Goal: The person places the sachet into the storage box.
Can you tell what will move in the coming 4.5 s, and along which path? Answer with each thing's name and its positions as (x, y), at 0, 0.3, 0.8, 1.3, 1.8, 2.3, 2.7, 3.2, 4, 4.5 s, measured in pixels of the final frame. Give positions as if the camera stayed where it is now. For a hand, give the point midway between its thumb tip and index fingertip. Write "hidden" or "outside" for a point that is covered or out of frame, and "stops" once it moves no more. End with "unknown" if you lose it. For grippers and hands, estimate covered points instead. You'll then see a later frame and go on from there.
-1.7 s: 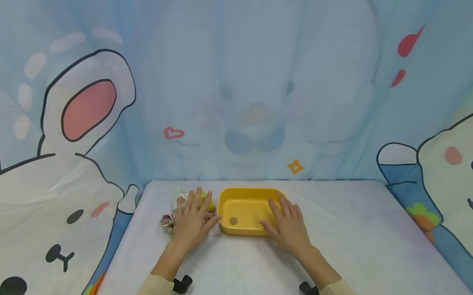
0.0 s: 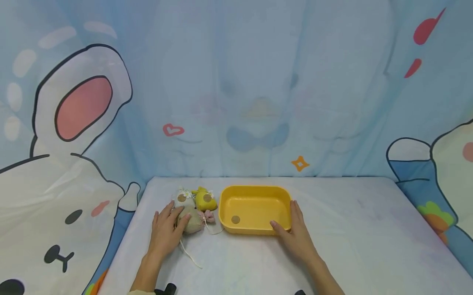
beige burlap sachet: (189, 220) (189, 219) (189, 219) (190, 219) (192, 214) (201, 203) (214, 200) (233, 200) (253, 199) (263, 199)
left hand: (201, 209) (206, 213) (207, 216) (212, 215) (212, 210) (217, 200) (230, 197) (249, 194) (266, 192) (275, 190)

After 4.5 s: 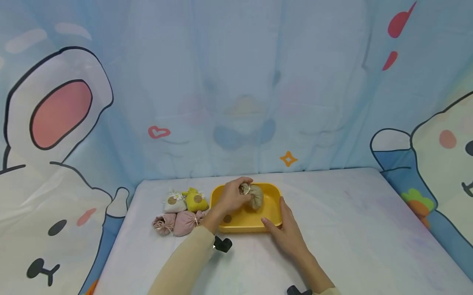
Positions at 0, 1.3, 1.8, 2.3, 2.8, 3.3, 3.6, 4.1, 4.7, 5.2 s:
beige burlap sachet: (253, 197) (264, 196) stops
left hand: (265, 187) (277, 188) (274, 186) (273, 188) (264, 185) (255, 186) (251, 189) (244, 192) (234, 187) (222, 183)

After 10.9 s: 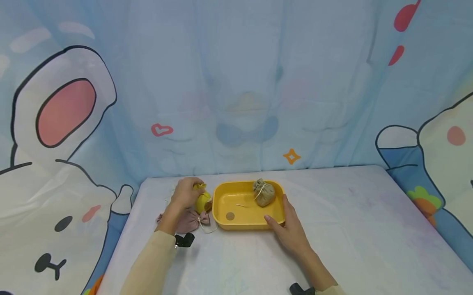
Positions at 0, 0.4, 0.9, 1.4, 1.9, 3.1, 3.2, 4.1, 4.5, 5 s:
yellow sachet: (203, 199) (201, 192) (202, 181) (212, 182) (225, 187) (251, 198) (252, 199) (265, 205) (269, 205) (273, 208)
left hand: (219, 185) (216, 178) (213, 167) (223, 167) (236, 173) (264, 185) (266, 186) (280, 194) (285, 194) (288, 199)

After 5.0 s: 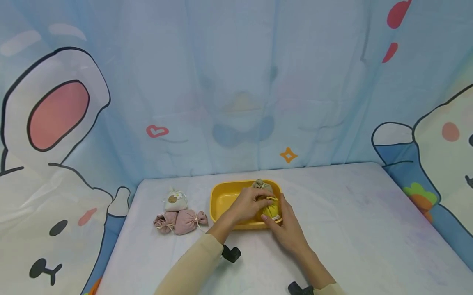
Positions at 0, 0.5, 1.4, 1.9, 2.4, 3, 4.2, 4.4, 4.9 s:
left hand: (286, 198) (285, 195) (269, 189) (256, 187) (249, 186) (235, 186) (204, 180) (199, 180) (190, 184)

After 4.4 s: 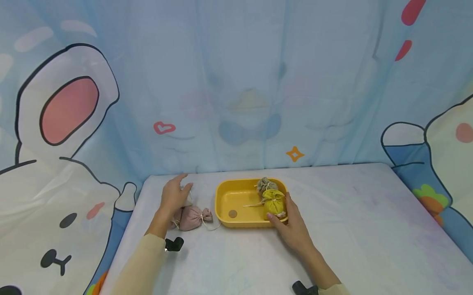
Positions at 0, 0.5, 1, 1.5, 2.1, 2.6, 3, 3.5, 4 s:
white sachet: (188, 199) (188, 199) (185, 197) (185, 197) (186, 197) (185, 196) (186, 193) (192, 187) hidden
left hand: (204, 177) (195, 181) (192, 183) (194, 182) (198, 184) (200, 182) (201, 179) (206, 172) unknown

